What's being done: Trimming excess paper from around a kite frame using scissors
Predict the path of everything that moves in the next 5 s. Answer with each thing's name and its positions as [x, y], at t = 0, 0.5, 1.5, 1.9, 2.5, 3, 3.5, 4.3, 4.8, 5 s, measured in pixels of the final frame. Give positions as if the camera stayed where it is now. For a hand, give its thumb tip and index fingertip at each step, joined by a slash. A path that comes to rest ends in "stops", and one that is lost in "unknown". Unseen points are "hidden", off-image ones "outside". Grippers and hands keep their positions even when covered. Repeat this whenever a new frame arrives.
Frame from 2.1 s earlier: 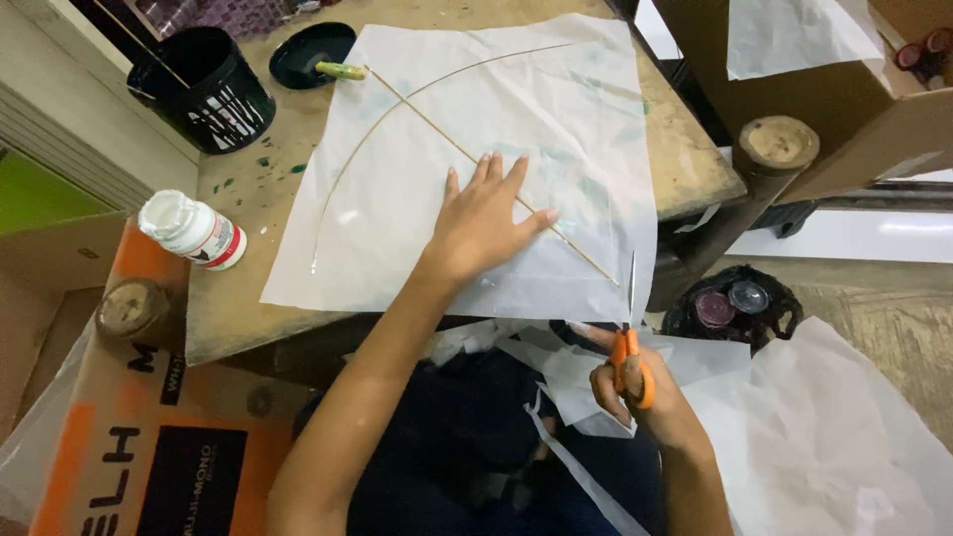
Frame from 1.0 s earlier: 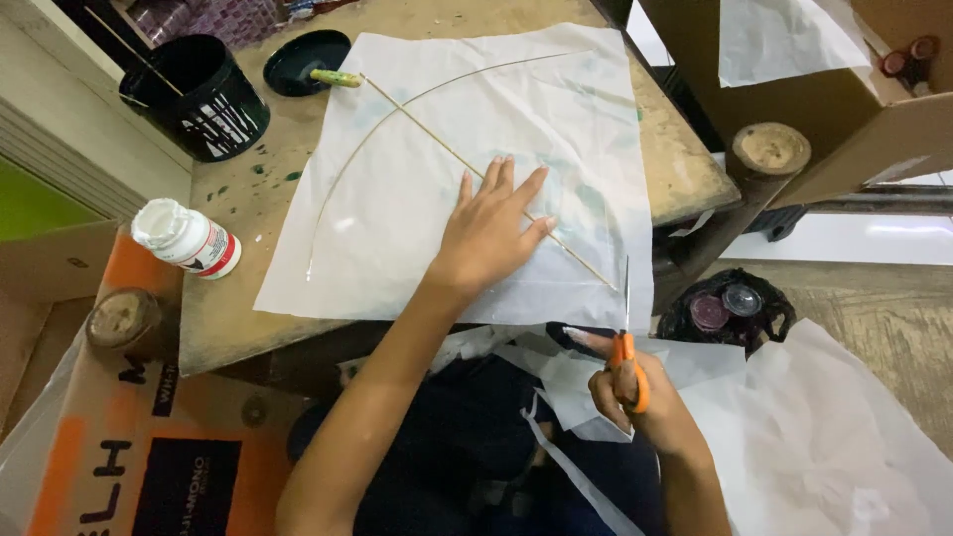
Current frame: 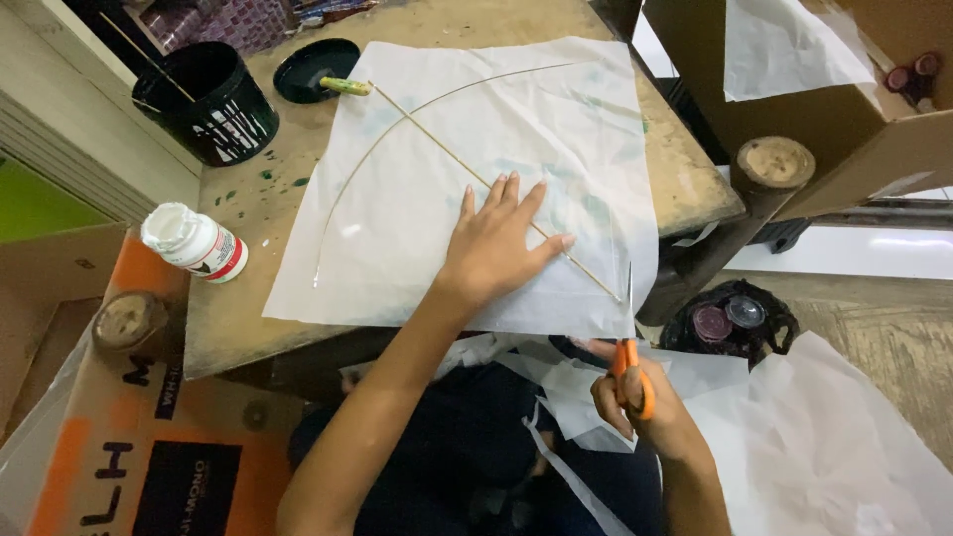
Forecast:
white paper kite with bamboo frame: [475, 192] [474, 197] [473, 204] [472, 205] [472, 211] [473, 213] stops
left hand: [571, 237]/[540, 182] [570, 245]/[541, 186] [570, 256]/[539, 192] [571, 259]/[540, 194] [570, 268]/[538, 202] [569, 272]/[538, 211] [567, 278]/[538, 215] [573, 280]/[547, 218] stops
right hand: [612, 373]/[574, 344] [629, 366]/[573, 353] [615, 359]/[622, 428] [609, 357]/[619, 409] [613, 356]/[618, 418] [602, 369]/[625, 425] [628, 361]/[624, 432] [602, 366]/[617, 415] [613, 359]/[613, 423] [623, 352]/[623, 424]

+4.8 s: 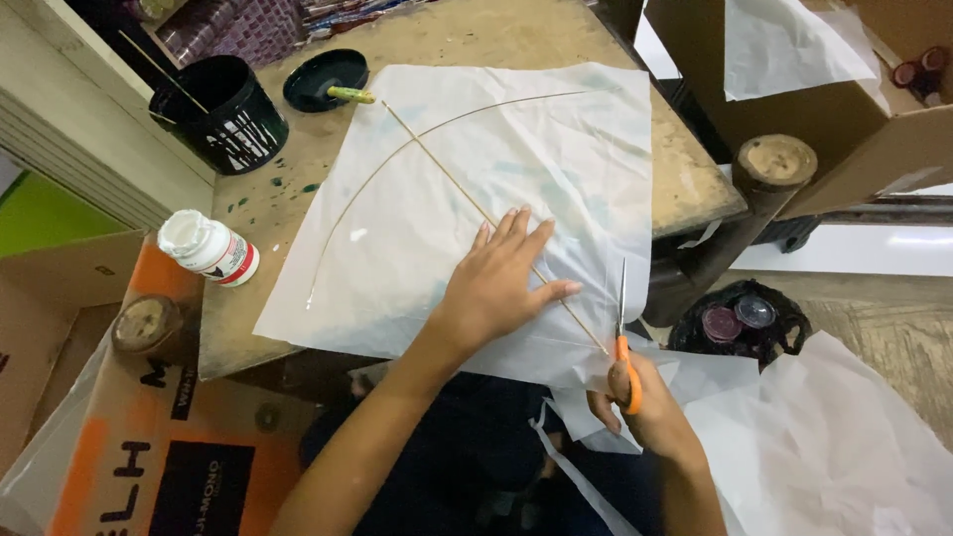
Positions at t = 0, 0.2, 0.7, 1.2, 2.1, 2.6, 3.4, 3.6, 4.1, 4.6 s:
white paper kite with bamboo frame: [474, 222] [476, 223] [473, 225] [472, 226] [473, 227] [466, 243] stops
left hand: [578, 285]/[549, 221] [579, 286]/[550, 223] [578, 287]/[550, 224] [578, 288]/[550, 223] [578, 301]/[547, 229] [591, 324]/[553, 242] [582, 293]/[552, 230] stops
right hand: [615, 358]/[618, 422] [624, 351]/[627, 423] [616, 361]/[626, 438] [605, 359]/[622, 432] [611, 347]/[610, 406] [616, 364]/[620, 416] [610, 358]/[623, 402] [612, 361]/[616, 403] [609, 372]/[630, 410] [605, 358]/[620, 400]

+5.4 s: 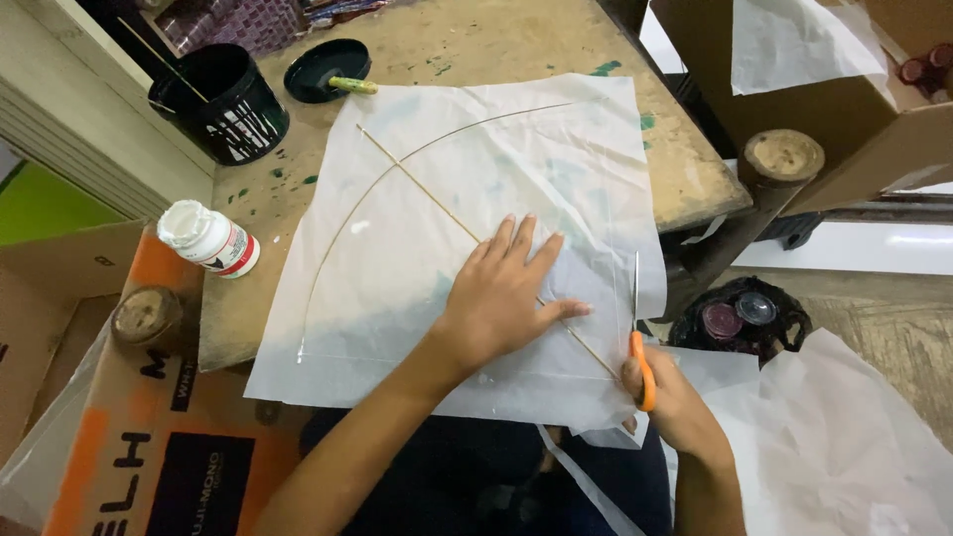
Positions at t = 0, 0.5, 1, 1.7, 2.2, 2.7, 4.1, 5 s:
white paper kite with bamboo frame: [468, 250] [467, 250] [466, 252] [467, 259] [466, 270] [463, 271] [455, 288] [456, 297]
left hand: [586, 310]/[557, 235] [590, 279]/[575, 214] [593, 294]/[579, 222] [592, 303]/[577, 228] [595, 315]/[580, 238] [581, 302]/[562, 229] [586, 307]/[567, 227] [574, 298]/[558, 225]
right hand: [617, 355]/[631, 400] [610, 354]/[632, 394] [616, 349]/[643, 379] [620, 370]/[644, 387] [620, 349]/[638, 378] [616, 349]/[636, 397] [611, 374]/[623, 389] [608, 370]/[632, 406]

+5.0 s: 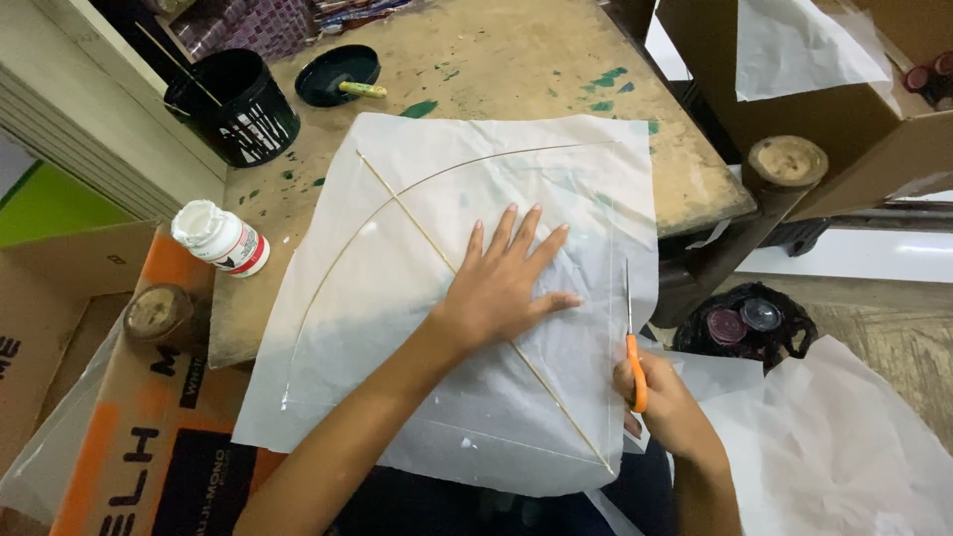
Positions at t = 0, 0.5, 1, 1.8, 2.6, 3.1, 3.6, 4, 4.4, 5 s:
white paper kite with bamboo frame: [462, 298] [460, 296] [460, 300] [458, 297] [459, 301] [458, 317] [455, 318] [455, 324] [453, 329] [453, 335]
left hand: [579, 300]/[563, 228] [576, 298]/[564, 229] [577, 294]/[564, 227] [576, 298]/[564, 227] [576, 311]/[566, 234] [576, 326]/[562, 246] [569, 286]/[555, 219] [564, 298]/[551, 227] [560, 300]/[546, 229] [559, 312]/[543, 234]
right hand: [612, 372]/[636, 407] [613, 367]/[625, 406] [610, 361]/[620, 406] [603, 363]/[617, 403] [604, 350]/[617, 398] [609, 350]/[630, 386] [601, 357]/[618, 389] [608, 355]/[625, 392] [598, 357]/[620, 389] [602, 349]/[618, 391]

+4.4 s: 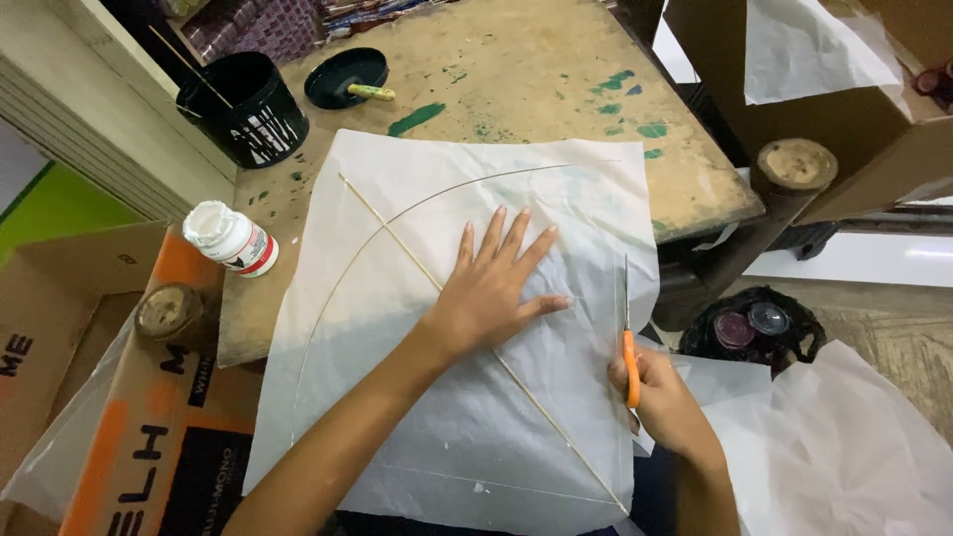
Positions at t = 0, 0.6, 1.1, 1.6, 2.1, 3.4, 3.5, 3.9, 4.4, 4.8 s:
white paper kite with bamboo frame: [460, 329] [460, 335] [456, 335] [457, 346] [454, 353] [454, 362] [454, 363] [454, 364] [453, 369] [451, 372]
left hand: [568, 301]/[553, 230] [566, 313]/[550, 235] [560, 295]/[547, 225] [563, 304]/[546, 233] [560, 282]/[536, 210] [563, 305]/[542, 226] [562, 305]/[541, 226] [563, 305]/[542, 226] [563, 316]/[544, 233] [562, 321]/[545, 237]

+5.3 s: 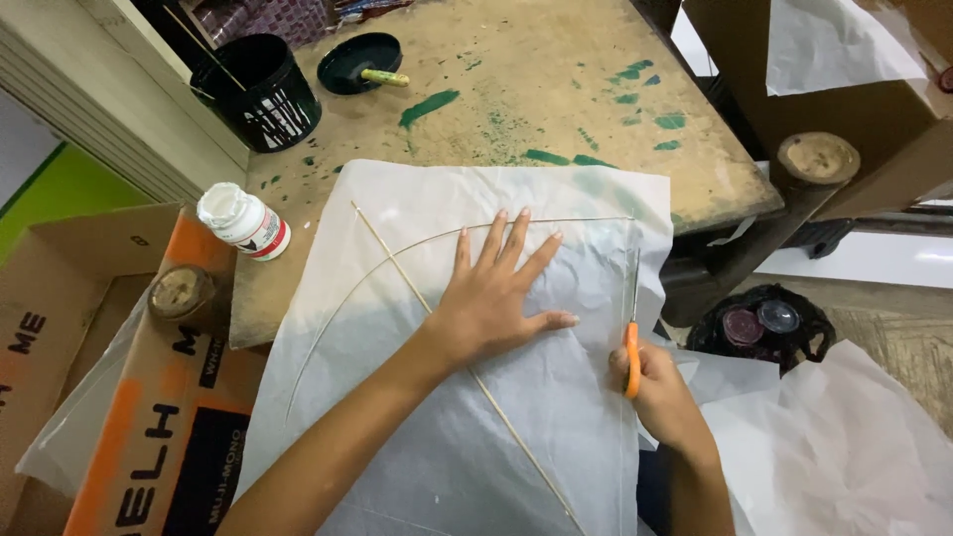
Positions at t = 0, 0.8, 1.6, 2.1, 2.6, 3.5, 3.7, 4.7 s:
orange-handled scissors: [633, 323] [635, 323] [636, 318] [634, 319] [635, 316] [636, 302] stops
white paper kite with bamboo frame: [462, 366] [458, 366] [455, 379] [454, 382] [453, 383] stops
left hand: [576, 320]/[560, 234] [586, 314]/[572, 229] [582, 333]/[580, 251] [583, 335]/[578, 253] [583, 339]/[579, 258] [594, 321]/[577, 245] [592, 320]/[575, 245] [590, 331]/[574, 256]
right hand: [610, 347]/[636, 381] [619, 344]/[635, 378] [620, 337]/[639, 368] [621, 354]/[642, 370] [619, 333]/[635, 367] [614, 322]/[624, 353] [610, 326]/[623, 353] [623, 319]/[625, 359]

